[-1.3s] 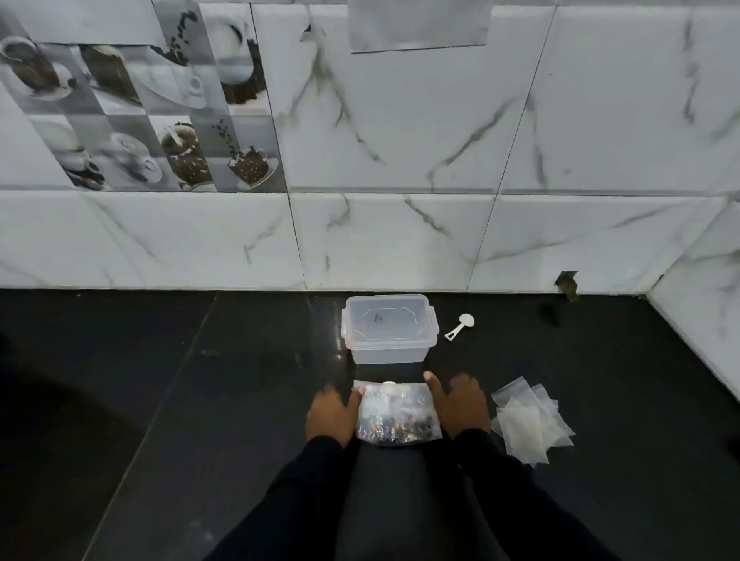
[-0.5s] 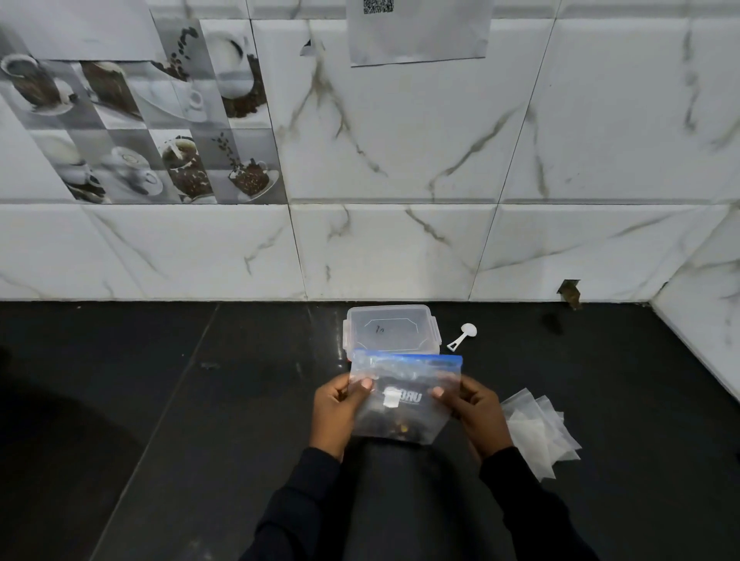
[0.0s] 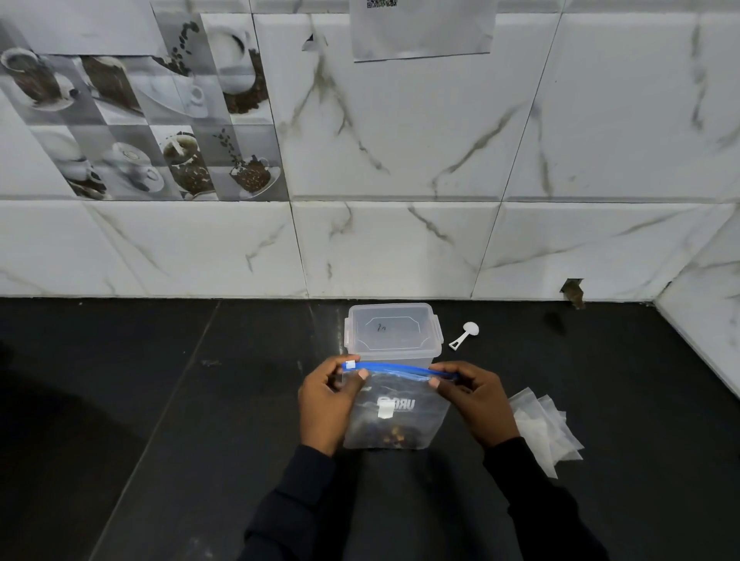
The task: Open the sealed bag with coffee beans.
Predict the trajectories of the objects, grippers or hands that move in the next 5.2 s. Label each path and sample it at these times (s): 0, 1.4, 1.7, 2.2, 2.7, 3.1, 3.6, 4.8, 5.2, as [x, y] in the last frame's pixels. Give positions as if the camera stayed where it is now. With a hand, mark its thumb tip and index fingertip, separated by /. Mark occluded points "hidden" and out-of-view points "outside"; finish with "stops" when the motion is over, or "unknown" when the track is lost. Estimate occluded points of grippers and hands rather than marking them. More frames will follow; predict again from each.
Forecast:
clear blue-zip bag of coffee beans: [395, 405] [400, 415] [369, 404] [403, 402] [405, 409] [417, 410] [413, 408] [420, 427] [417, 421]
left hand: [365, 372]/[362, 360] [345, 371]/[351, 380] [312, 367]/[318, 377] [352, 367]/[342, 378] [355, 393]/[371, 386] [393, 374]/[391, 406] [367, 395]/[380, 398] [396, 422]/[405, 415] [375, 395]/[404, 402]
right hand: [432, 383]/[431, 370] [356, 364]/[360, 370] [415, 373]/[411, 374] [457, 371]/[454, 374] [452, 392]/[435, 390] [427, 374]/[449, 396] [447, 386]/[444, 392] [446, 409]/[434, 404] [448, 403]/[430, 397]

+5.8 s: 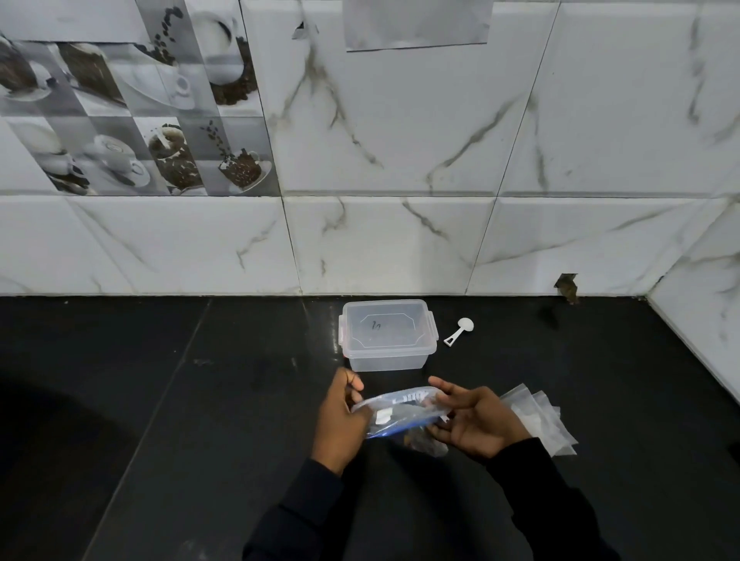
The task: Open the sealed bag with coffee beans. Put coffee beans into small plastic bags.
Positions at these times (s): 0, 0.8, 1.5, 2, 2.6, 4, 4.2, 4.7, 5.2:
clear blue-zip bag of coffee beans: [404, 416] [409, 408] [403, 418] [402, 419] [414, 417] [407, 420] [399, 429] [385, 421] [394, 422]
small white plastic scoop: [460, 330] [460, 330] [460, 330] [460, 330] [455, 327] [400, 377] [389, 411] [389, 410] [404, 409]
left hand: [365, 412]/[365, 397] [400, 421]/[404, 400] [386, 422]/[397, 391] [385, 425]/[395, 391] [412, 398]/[398, 382] [384, 402]/[384, 411] [382, 419]/[398, 392] [365, 429]/[356, 425] [371, 441]/[377, 434]
right hand: [439, 404]/[427, 385] [429, 409]/[413, 394] [417, 429]/[410, 403] [413, 430]/[410, 398] [460, 329]/[459, 338] [423, 381]/[419, 393] [398, 404]/[394, 395] [397, 420]/[397, 404] [407, 416]/[412, 407]

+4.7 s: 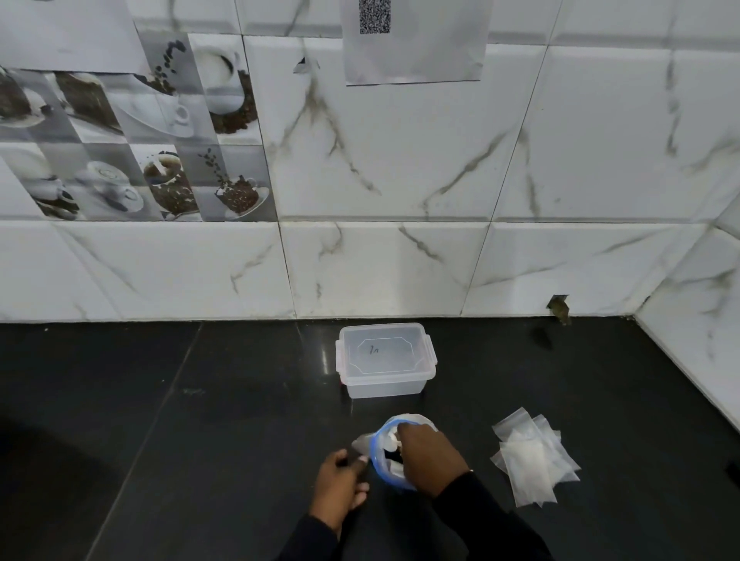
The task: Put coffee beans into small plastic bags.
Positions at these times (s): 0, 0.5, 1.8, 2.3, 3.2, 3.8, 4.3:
clear blue-zip bag of coffee beans: [385, 451] [396, 452] [409, 458] stops
small white plastic scoop: [392, 441] [407, 439] [423, 445] [423, 445] [423, 445] [414, 439] [407, 435]
small clear plastic bag: hidden hidden [532, 469] [523, 454] [378, 416] [386, 503] [381, 502]
left hand: [366, 461]/[356, 457] [372, 474]/[378, 467] [534, 500]/[522, 481] [523, 449]/[523, 445] [354, 402]/[375, 400] [364, 492]/[379, 488] [356, 494]/[374, 489]
right hand: [400, 452]/[399, 434] [410, 447]/[415, 437] [527, 454]/[524, 436] [527, 453]/[531, 461] [436, 401]/[430, 402] [415, 446]/[418, 441] [417, 429]/[419, 443]

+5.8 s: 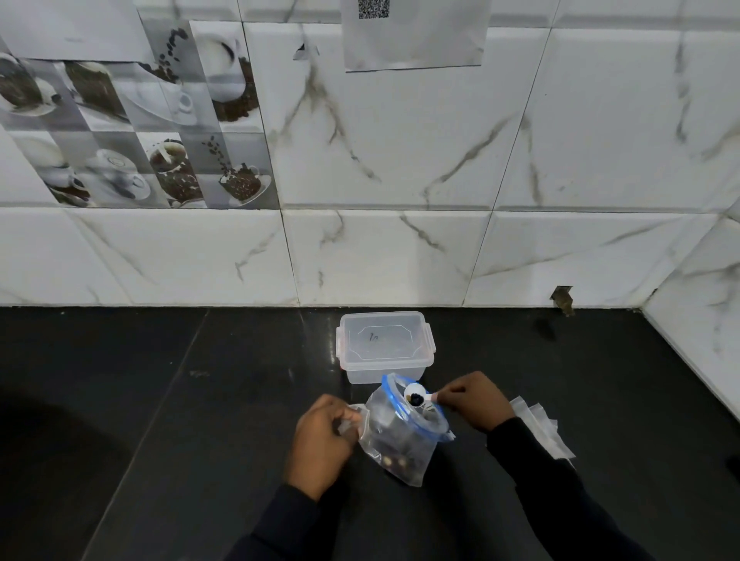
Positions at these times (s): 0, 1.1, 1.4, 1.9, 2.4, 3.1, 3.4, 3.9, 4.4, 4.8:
clear blue-zip bag of coffee beans: [402, 433] [402, 433] [402, 433] [402, 433] [402, 433] [402, 433] [402, 433] [413, 420] [419, 433] [419, 433]
small white plastic scoop: [421, 396] [414, 390] [407, 389] [401, 388] [436, 363] [401, 403] [406, 409] [414, 418] [410, 423] [438, 387]
small clear plastic bag: [357, 423] [397, 411] [396, 415] [394, 419] [375, 415] [390, 480] [396, 459] [395, 465] [391, 473] [381, 447]
left hand: [356, 427]/[359, 424] [401, 402]/[406, 385] [402, 397]/[404, 374] [398, 398]/[400, 374] [364, 413]/[374, 396] [372, 473]/[386, 463] [385, 453]/[397, 437] [381, 458]/[393, 445] [380, 455]/[382, 457] [371, 434]/[375, 429]
right hand: [435, 400]/[440, 411] [423, 399]/[422, 420] [408, 415]/[410, 411] [410, 414]/[410, 407] [456, 374]/[448, 382] [417, 411]/[421, 418] [427, 411]/[432, 420] [437, 398]/[443, 409] [436, 405]/[445, 416] [456, 390]/[462, 400]

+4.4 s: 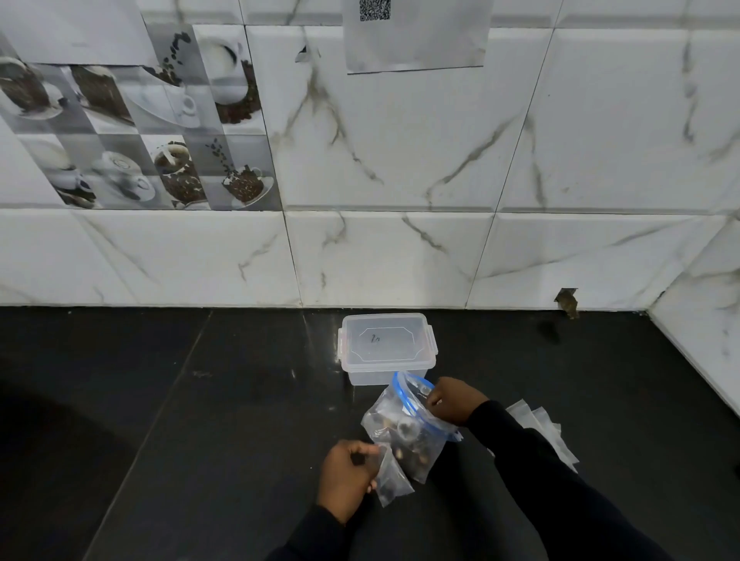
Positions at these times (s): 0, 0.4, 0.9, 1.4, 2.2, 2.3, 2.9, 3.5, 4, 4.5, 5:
small white plastic scoop: [410, 426] [439, 389] [415, 398] [412, 402] [451, 379] [450, 387] hidden hidden hidden [406, 428] [406, 428]
small clear plastic bag: [391, 475] [382, 450] [411, 429] [407, 427] [407, 423] [406, 425] [387, 431] [446, 389] [514, 414] [605, 473] [638, 539]
left hand: [381, 457]/[382, 459] [371, 436]/[375, 432] [395, 417]/[406, 404] [394, 413]/[405, 393] [387, 415]/[397, 395] [384, 416]/[394, 397] [370, 413]/[382, 400] [433, 405]/[430, 400] [470, 387]/[472, 396] [552, 432]/[547, 445] [582, 494]/[584, 504]
right hand: [438, 408]/[446, 419] [457, 393]/[463, 403] [435, 407]/[433, 408] [435, 428]/[437, 411] [464, 392]/[461, 389] [463, 392]/[459, 401] [428, 387]/[428, 395] [452, 389]/[458, 395] [495, 399]/[499, 385] [593, 447]/[590, 456] [629, 530]/[627, 541]

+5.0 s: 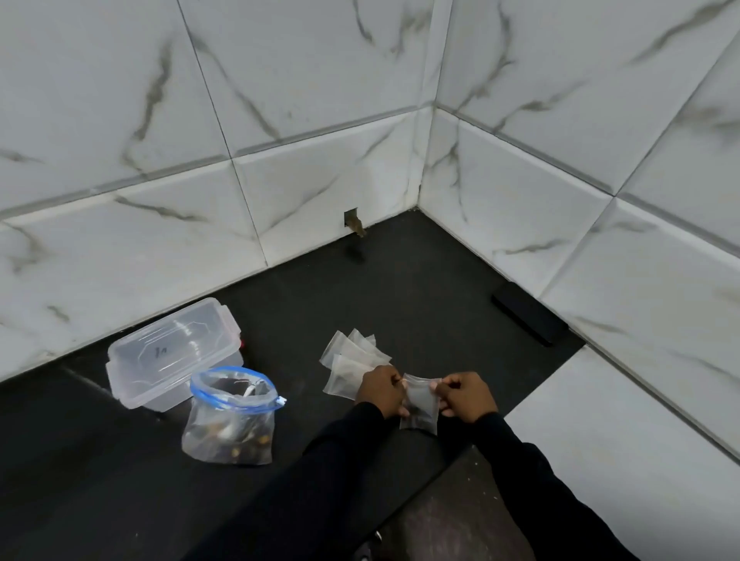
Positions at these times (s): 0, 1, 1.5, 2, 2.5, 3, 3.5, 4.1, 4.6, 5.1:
clear blue-zip bag of coffee beans: [231, 418] [231, 418] [231, 418] [231, 418] [231, 418] [231, 418] [231, 418] [214, 414] [201, 421] [207, 418]
small white plastic scoop: [236, 421] [236, 421] [236, 421] [236, 421] [228, 422] [230, 413] [232, 410] [237, 407] [240, 398] [237, 405]
small clear plastic bag: [421, 404] [400, 401] stops
small clear plastic bag: [349, 377] [351, 396] [285, 327] [166, 361] [212, 499] [250, 469] [249, 455] [238, 455] [237, 439] [221, 444]
left hand: [398, 383]/[402, 390] [328, 395]/[333, 395] [270, 320]/[285, 336] [141, 377]/[164, 352] [183, 497]/[193, 497] [220, 483]/[234, 472] [223, 465]/[234, 449] [213, 468]/[225, 450] [216, 449]/[221, 430] [203, 466]/[215, 452]
right hand: [435, 388]/[436, 396] [348, 375]/[349, 379] [295, 322]/[303, 328] [171, 350]/[172, 353] [243, 389]/[253, 398] [245, 393]/[246, 404] [243, 399]/[242, 410] [260, 381]/[267, 387] [254, 390]/[266, 398] [267, 389]/[273, 394]

